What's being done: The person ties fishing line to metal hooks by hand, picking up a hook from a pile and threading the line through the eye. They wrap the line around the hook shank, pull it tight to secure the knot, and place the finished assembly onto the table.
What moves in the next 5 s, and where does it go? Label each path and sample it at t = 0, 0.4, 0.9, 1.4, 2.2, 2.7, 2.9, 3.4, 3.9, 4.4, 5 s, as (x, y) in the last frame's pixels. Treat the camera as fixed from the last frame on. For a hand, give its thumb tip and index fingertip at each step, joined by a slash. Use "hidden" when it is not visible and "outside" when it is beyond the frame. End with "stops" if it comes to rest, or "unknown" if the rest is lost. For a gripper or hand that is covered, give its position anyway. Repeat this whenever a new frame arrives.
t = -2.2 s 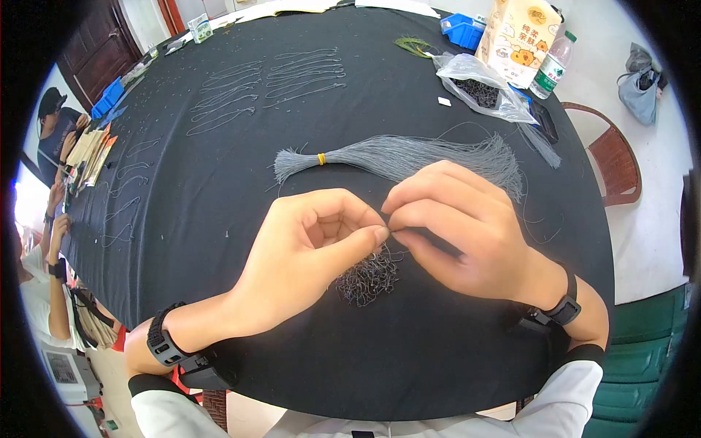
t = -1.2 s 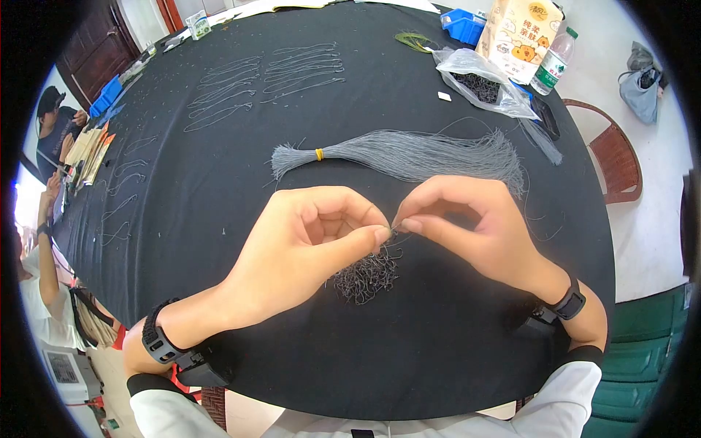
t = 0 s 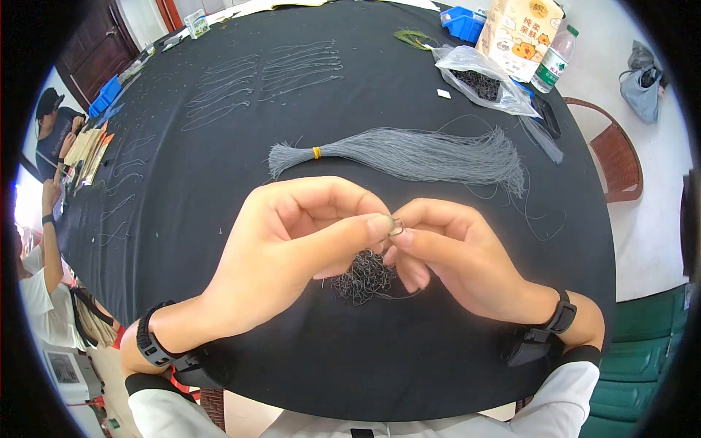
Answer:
single gray fishing line strand: (399, 297) (412, 262) (399, 276) (407, 285) (392, 245) (411, 289) (415, 283) (411, 285) (423, 284) (433, 305) (404, 321)
small dark metal fishing hook: (398, 227) (391, 214) (401, 236) (386, 218) (390, 227) (393, 235) (395, 235) (394, 234) (404, 254) (406, 255) (392, 235)
left hand: (377, 221)/(379, 224) (367, 202)/(372, 209) (381, 230)/(383, 228) (364, 229)/(369, 218) (360, 232)/(372, 224) (361, 235)/(377, 227) (362, 239)/(378, 228) (358, 238)/(376, 228) (371, 257)/(387, 248) (365, 254)/(378, 242) (364, 240)/(375, 233)
right hand: (399, 233)/(377, 237) (427, 205)/(409, 221) (394, 231)/(378, 243) (403, 255)/(384, 259) (403, 262)/(401, 255) (414, 243)/(415, 242) (419, 240)/(421, 239) (420, 246)/(411, 242) (417, 233)/(418, 232) (399, 248)/(378, 262) (388, 279)/(374, 279)

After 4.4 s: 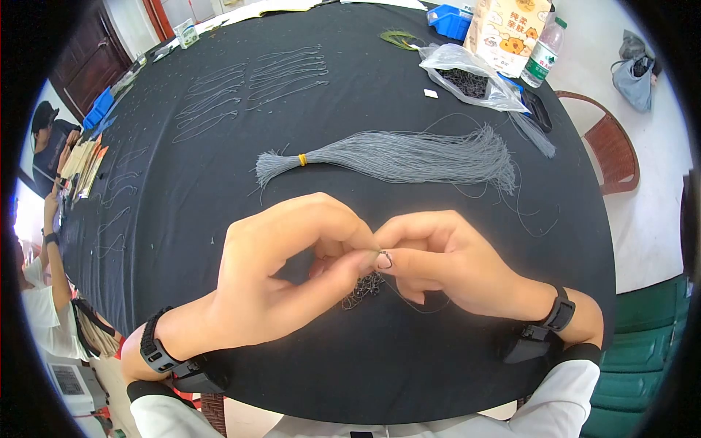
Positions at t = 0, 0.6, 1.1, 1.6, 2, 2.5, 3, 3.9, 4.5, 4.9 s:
single gray fishing line strand: (416, 309) (388, 325) (377, 252) (401, 278) (415, 314) (404, 314) (369, 261) (408, 270) (404, 318) (372, 251)
small dark metal fishing hook: (387, 260) (373, 240) (372, 244) (382, 262) (380, 266) (371, 246) (370, 246) (386, 263) (375, 253) (369, 239)
left hand: (347, 259)/(357, 248) (345, 246)/(355, 239) (350, 250)/(360, 238) (354, 263)/(365, 254) (354, 261)/(362, 253) (340, 241)/(349, 233) (349, 254)/(356, 243) (356, 263)/(367, 256) (336, 244)/(351, 237) (338, 241)/(350, 232)
right hand: (379, 253)/(360, 267) (370, 284)/(358, 284) (404, 274)/(387, 251) (388, 237)/(384, 222) (371, 264)/(351, 276) (369, 273)/(359, 282) (386, 300)/(370, 284) (404, 230)/(397, 215) (367, 271)/(351, 277) (369, 284)/(364, 274)

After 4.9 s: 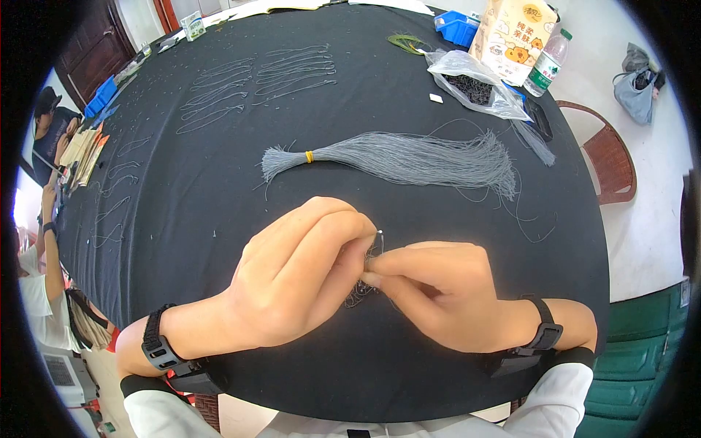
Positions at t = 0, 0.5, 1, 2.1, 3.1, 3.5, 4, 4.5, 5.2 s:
single gray fishing line strand: (382, 247) (388, 314) (414, 277) (405, 310) (408, 298) (380, 254) (418, 279) (423, 277) (402, 322)
small dark metal fishing hook: (380, 235) (381, 236) (391, 258) (385, 248) (388, 254) (379, 239) (399, 267) (401, 263) (388, 259)
left hand: (348, 237)/(363, 228) (351, 240)/(363, 231) (360, 252)/(376, 247) (351, 251)/(361, 232) (354, 249)/(367, 242) (348, 239)/(360, 229) (368, 265)/(379, 253) (364, 263)/(382, 255) (350, 249)/(366, 242)
right hand: (376, 281)/(372, 271) (375, 287)/(372, 273) (425, 243)/(410, 214) (372, 267)/(355, 276) (385, 249)/(373, 242) (381, 286)/(371, 275) (428, 252)/(416, 220) (426, 236)/(420, 211) (369, 285)/(357, 282)

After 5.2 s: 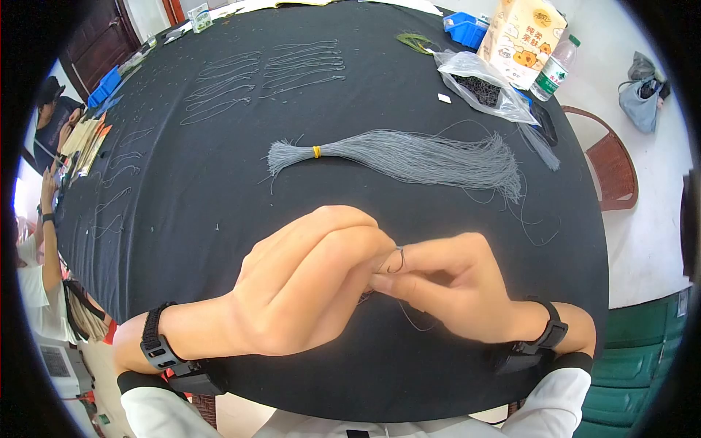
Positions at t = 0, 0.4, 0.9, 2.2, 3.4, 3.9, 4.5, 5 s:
single gray fishing line strand: (411, 322) (386, 270) (426, 281) (374, 196) (396, 221) (396, 242) (392, 246) (408, 232)
small dark metal fishing hook: (400, 258) (397, 251) (404, 265) (394, 247) (415, 224) hidden hidden hidden
left hand: (360, 247)/(379, 240) (363, 249)/(378, 240) (369, 256)/(385, 252) (358, 238)/(371, 236) (364, 232)/(375, 215) (375, 255)/(389, 223) (379, 259)/(376, 243) (373, 247)/(365, 236)
right hand: (378, 284)/(365, 280) (395, 306)/(388, 290) (444, 248)/(434, 221) (413, 230)/(398, 221) (428, 222)/(408, 219) (413, 241)/(394, 236) (399, 251)/(401, 239) (447, 226)/(448, 214)

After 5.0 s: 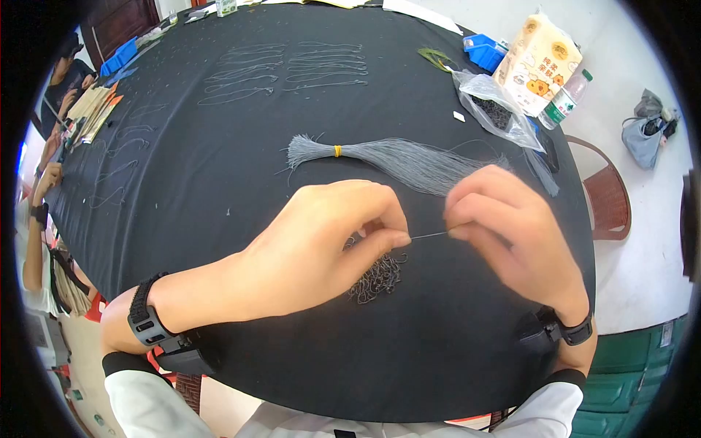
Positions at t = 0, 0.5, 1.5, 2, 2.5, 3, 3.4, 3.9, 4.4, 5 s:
single gray fishing line strand: (429, 235) (462, 220) (437, 247) (410, 243) (414, 250) (387, 220) stops
left hand: (396, 246)/(390, 235) (394, 241)/(387, 242) (406, 250)/(403, 254) (397, 243)/(398, 245) (400, 255)/(400, 253) (379, 208)/(378, 214) stops
right hand: (463, 234)/(467, 223) (540, 200)/(544, 193) (439, 291)/(459, 273) (400, 268)/(400, 266) (412, 276)/(421, 275) (426, 234)/(420, 226) (415, 264)/(416, 252) (420, 263)/(424, 249) stops

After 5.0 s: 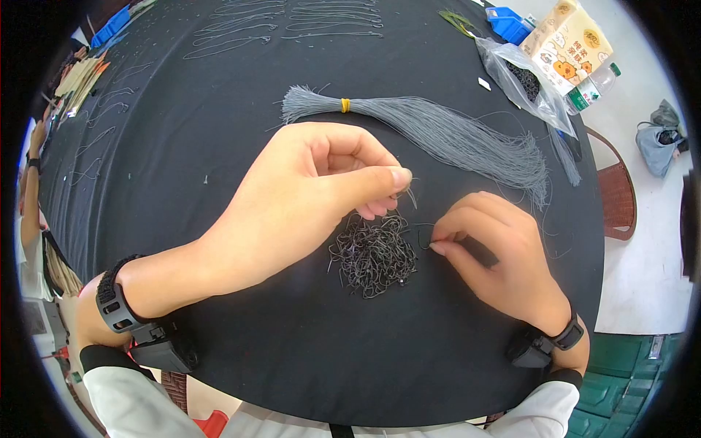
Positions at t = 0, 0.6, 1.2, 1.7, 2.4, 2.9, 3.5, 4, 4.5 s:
single gray fishing line strand: (414, 199) (413, 196) (414, 197) (413, 198) (414, 201) (436, 222) (451, 227) stops
small dark metal fishing hook: (419, 240) hidden hidden (417, 241) (433, 245) (448, 243) (453, 251) hidden hidden
left hand: (401, 175)/(399, 188) (401, 173)/(398, 186) (408, 176)/(401, 187) (408, 178)/(400, 187) (408, 183)/(402, 192) (419, 218)/(413, 223) (430, 245)/(424, 246) (429, 252)/(425, 253) (427, 257)/(419, 257)
right hand: (443, 248)/(448, 238) (443, 247)/(440, 233) (433, 253)/(441, 231) (445, 247)/(431, 233) (445, 247)/(450, 238) (455, 248)/(456, 234) (465, 252)/(464, 250) (462, 270)/(465, 260) (457, 283)/(459, 265)

